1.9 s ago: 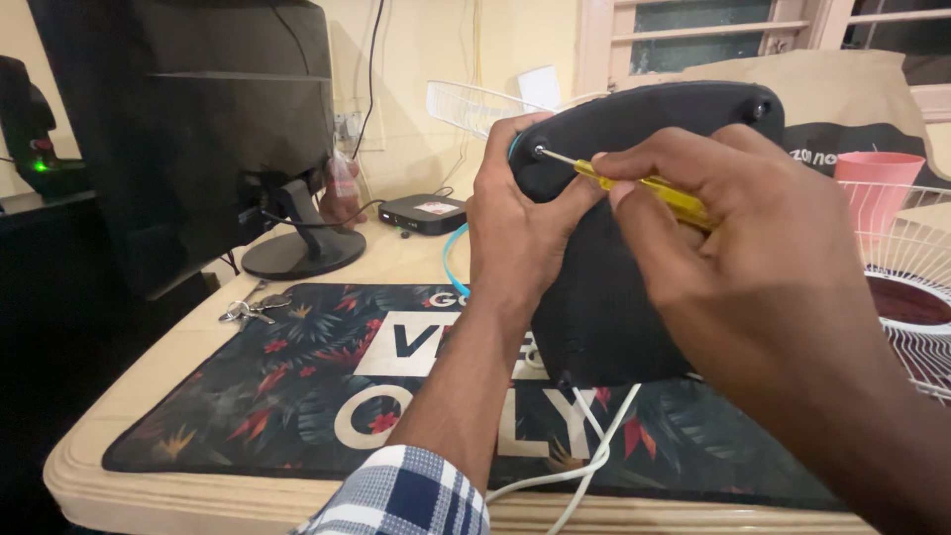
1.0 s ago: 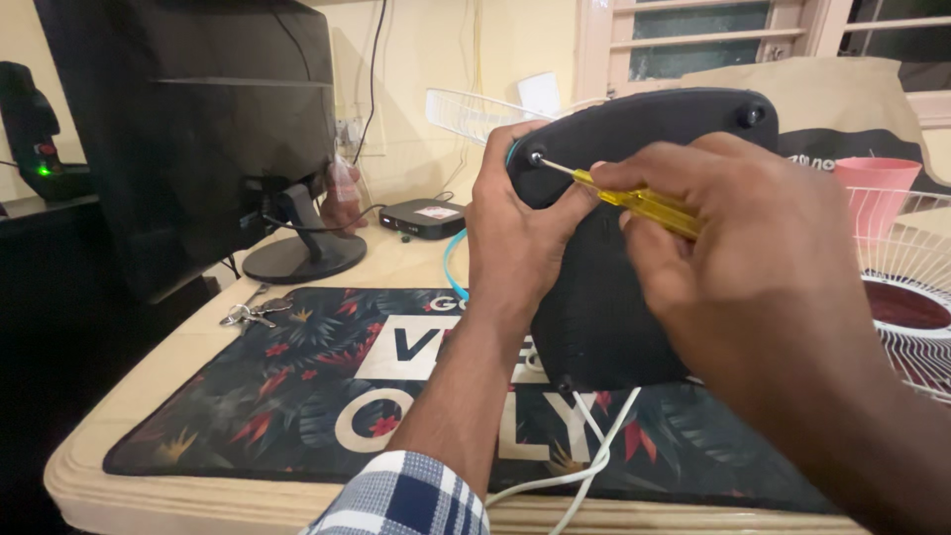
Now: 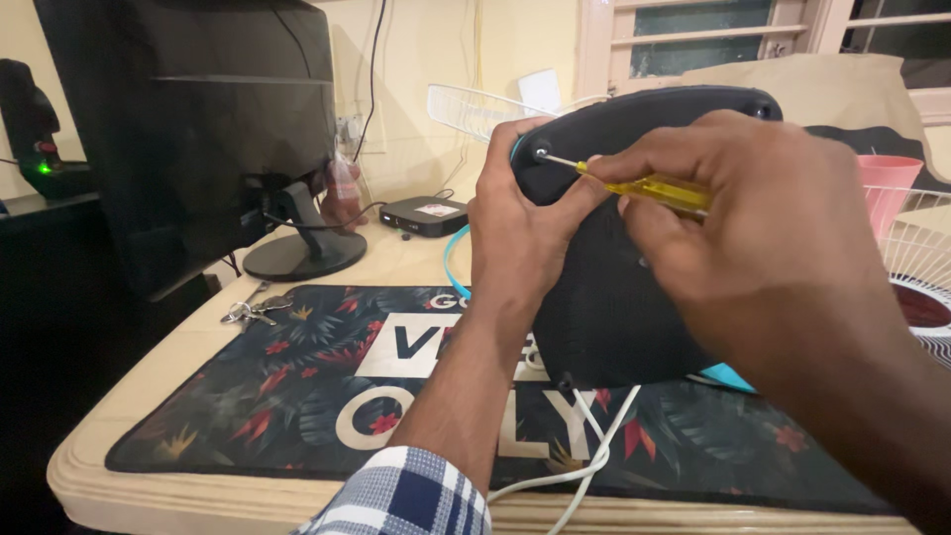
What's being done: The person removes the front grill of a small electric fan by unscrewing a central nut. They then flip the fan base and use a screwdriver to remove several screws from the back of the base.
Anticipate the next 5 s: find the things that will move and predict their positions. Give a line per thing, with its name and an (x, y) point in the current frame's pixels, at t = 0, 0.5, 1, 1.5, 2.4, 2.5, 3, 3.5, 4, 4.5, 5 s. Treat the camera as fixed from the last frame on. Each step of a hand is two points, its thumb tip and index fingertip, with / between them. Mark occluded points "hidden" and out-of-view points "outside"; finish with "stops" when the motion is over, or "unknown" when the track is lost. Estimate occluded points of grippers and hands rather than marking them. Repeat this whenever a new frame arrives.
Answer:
yellow screwdriver: (632, 186) (617, 200) (624, 197) (610, 198) (617, 193) (617, 192) (616, 198) (638, 220) (638, 196) (634, 197) (643, 185)
table fan with black base: (636, 253) (636, 265) (624, 264) (624, 268) (617, 264) (617, 267) (612, 265) (623, 250) (635, 245) stops
left hand: (605, 176)/(553, 131) (618, 173)/(553, 132) (598, 177)/(553, 124) (611, 173)/(558, 131) (606, 177)/(552, 135) (595, 177)/(550, 127) (618, 170)/(554, 130) (618, 168)/(559, 131) (618, 175)/(555, 135) (602, 187)/(534, 121) (528, 181)/(532, 115)
right hand: (633, 204)/(610, 165) (636, 219)/(611, 194) (619, 220)/(602, 173) (618, 219)/(614, 177) (608, 209)/(605, 161) (599, 206)/(623, 169) (608, 196)/(650, 187) (647, 250)/(616, 205) (660, 218)/(660, 195) (656, 229)/(639, 185) (671, 216)/(650, 172)

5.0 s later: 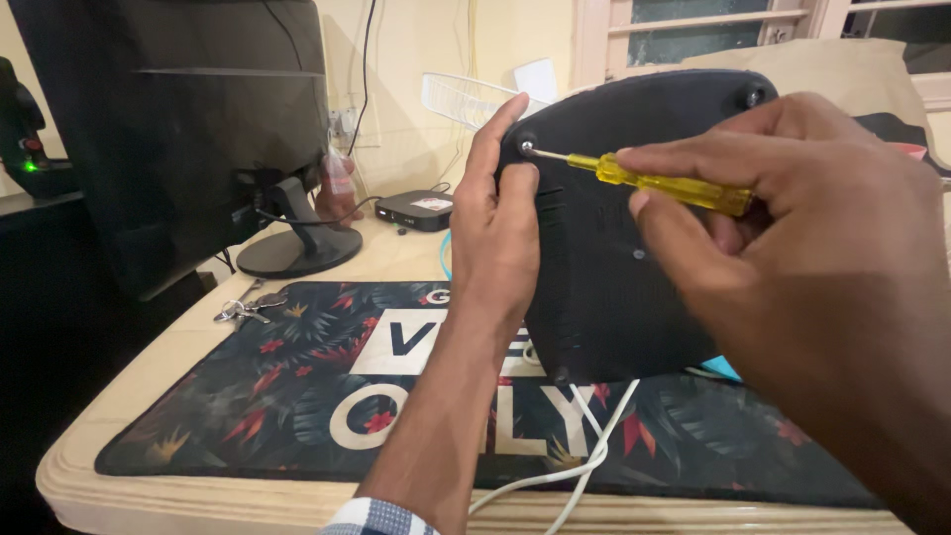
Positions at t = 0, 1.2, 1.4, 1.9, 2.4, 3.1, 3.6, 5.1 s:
yellow screwdriver: (639, 177) (628, 187) (629, 190) (624, 193) (628, 184) stops
table fan with black base: (630, 238) (623, 239) (626, 239) (615, 252) (621, 238) stops
left hand: (521, 174)/(525, 106) (511, 156)/(518, 103) (515, 150)/(520, 97) (512, 149)/(517, 99) (512, 151)/(517, 98) (513, 149)/(518, 96) (514, 152)/(515, 96) (529, 164)/(519, 116)
right hand: (667, 209)/(646, 164) (646, 218)/(646, 169) (639, 218)/(644, 169) (617, 225)/(616, 168) (635, 212)/(629, 176) (642, 210)/(646, 153) (633, 218)/(620, 164) (636, 207)/(616, 162)

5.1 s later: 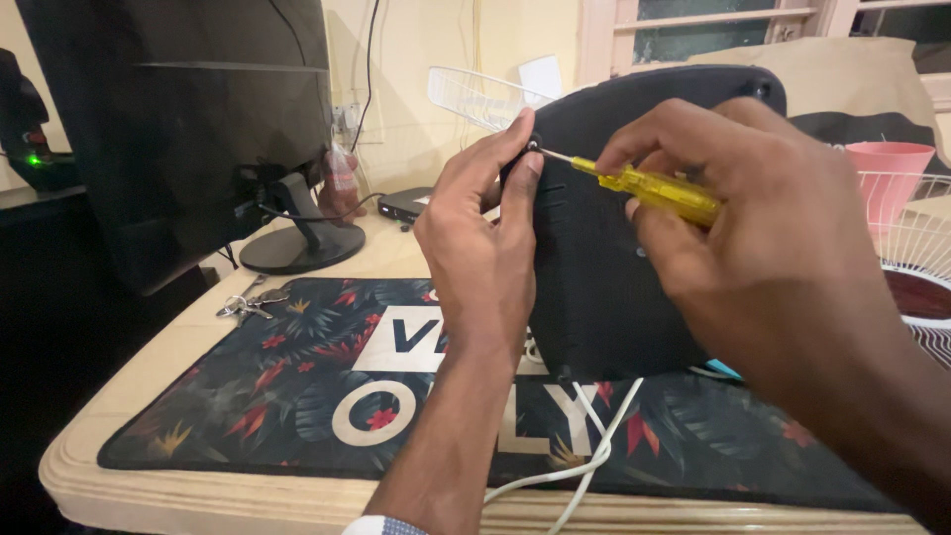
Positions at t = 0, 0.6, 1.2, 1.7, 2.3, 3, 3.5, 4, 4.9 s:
yellow screwdriver: (632, 181) (628, 171) (634, 170) (658, 162) (636, 181) (630, 173) (620, 190) (616, 194) (623, 184)
table fan with black base: (627, 238) (627, 237) (632, 231) (633, 230) (631, 234) (626, 233) (611, 235) stops
left hand: (534, 161)/(523, 111) (530, 159)/(524, 116) (525, 151)/(521, 111) (530, 152)/(507, 133) (532, 154)/(518, 126) (529, 157)/(525, 127) (521, 154)/(526, 130) (522, 151)/(528, 133) (525, 161)/(519, 152)
right hand: (642, 204)/(622, 158) (638, 189)/(636, 144) (648, 192)/(628, 152) (671, 182)/(660, 143) (637, 190)/(641, 166) (627, 179)/(637, 152) (618, 218)/(605, 179) (619, 214)/(629, 185) (626, 207)/(629, 166)

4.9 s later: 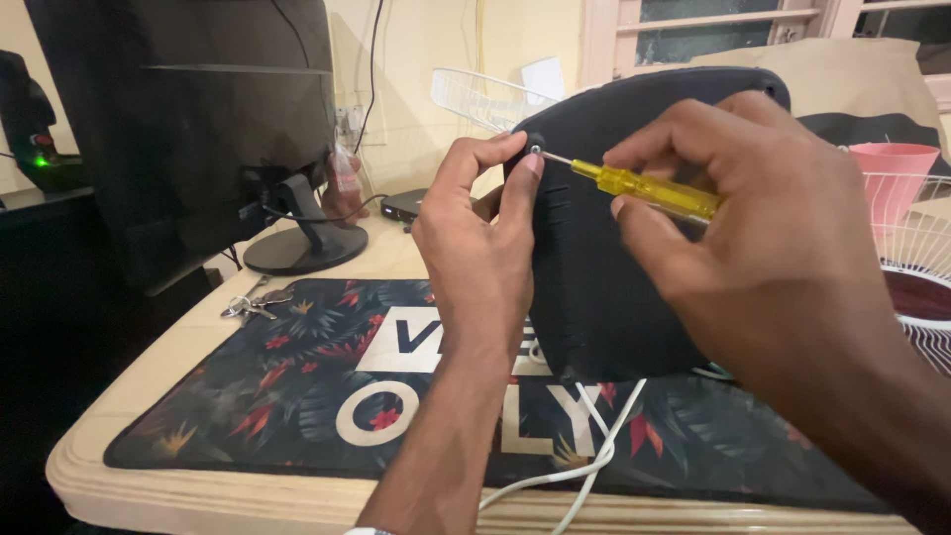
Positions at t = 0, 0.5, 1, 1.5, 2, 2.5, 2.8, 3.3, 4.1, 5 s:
yellow screwdriver: (629, 184) (617, 202) (625, 188) (628, 185) (627, 181) (631, 188) (628, 185) (631, 187) (625, 186) (627, 193)
left hand: (530, 162)/(523, 152) (532, 157)/(522, 148) (533, 158)/(520, 155) (532, 155)/(528, 132) (532, 156)/(528, 136) (530, 154)/(523, 134) (532, 155)/(525, 135) (536, 165)/(529, 129) (540, 158)/(526, 129) (541, 156)/(522, 143)
right hand: (631, 208)/(634, 166) (598, 211)/(615, 184) (622, 210)/(622, 166) (643, 216)/(615, 171) (633, 197)/(636, 174) (632, 202)/(614, 175) (635, 203)/(641, 170) (645, 211)/(637, 160) (638, 199)/(638, 167) (631, 217)/(619, 173)

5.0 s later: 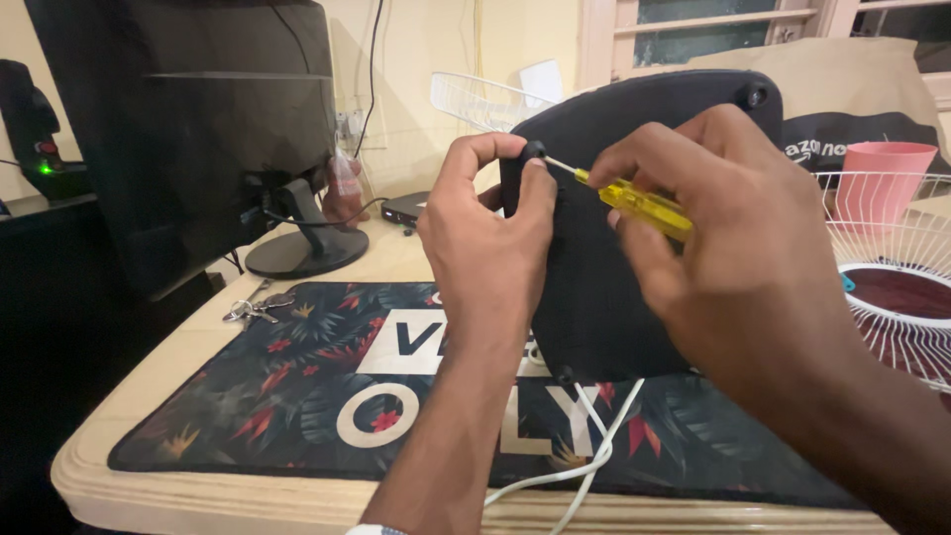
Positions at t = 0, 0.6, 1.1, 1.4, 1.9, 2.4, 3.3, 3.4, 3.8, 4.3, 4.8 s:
yellow screwdriver: (621, 196) (645, 200) (636, 206) (676, 187) (648, 248) (662, 264) (708, 298) (701, 301) (638, 297) (499, 333) (468, 349)
table fan with black base: (612, 242) (640, 219) stops
black rubber foot: (533, 150) (533, 152) (529, 160) (524, 179) (606, 281) (630, 274) (674, 307) (665, 308) (607, 308) (520, 337) (445, 362)
small silver screw: hidden hidden hidden hidden hidden (632, 279) (668, 309) (660, 310) (580, 318) hidden hidden
left hand: (537, 161)/(518, 148) (534, 162)/(518, 156) (527, 173)/(518, 161) (523, 197)/(505, 180) (611, 286)/(603, 271) (625, 288)/(619, 263) (661, 312)/(658, 305) (655, 317)/(649, 315) (572, 313)/(569, 301) (398, 328)/(398, 315) (382, 364)/(384, 357)
right hand: (625, 220)/(612, 176) (637, 222)/(640, 185) (626, 224)/(640, 186) (664, 209)/(662, 168) (651, 271)/(622, 266) (657, 287)/(633, 284) (698, 316)/(682, 316) (690, 318)/(676, 317) (621, 325)/(615, 319) (478, 351)/(483, 358) (445, 370)/(454, 372)

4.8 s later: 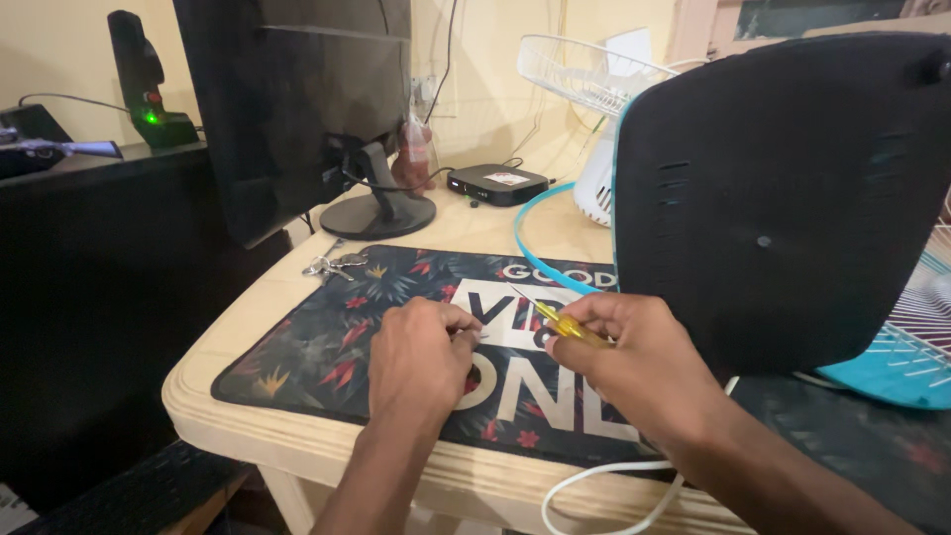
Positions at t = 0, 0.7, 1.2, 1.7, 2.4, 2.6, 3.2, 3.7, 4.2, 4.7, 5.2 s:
yellow screwdriver: (568, 327) (515, 322) (562, 346) (793, 352) outside outside outside outside outside outside outside
table fan with black base: (773, 204) (773, 204) (773, 204) (773, 204) (773, 204) (773, 204) (774, 216) (768, 218) (755, 219) stops
black rubber foot: (547, 337) (503, 339) (510, 336) hidden hidden hidden hidden hidden hidden hidden hidden
left hand: (474, 332)/(475, 326) (451, 325)/(456, 310) (456, 326)/(460, 312) (502, 339)/(492, 333) (592, 250)/(558, 220) (679, 164)/(638, 108) (924, 90)/outside (919, 110)/(909, 20) (892, 125)/(868, 31) (912, 91)/(864, 38) (908, 89)/(849, 44)
right hand: (545, 346)/(550, 348) (507, 341)/(514, 336) (548, 360)/(549, 340) (794, 383)/(796, 362) outside outside outside outside outside outside outside

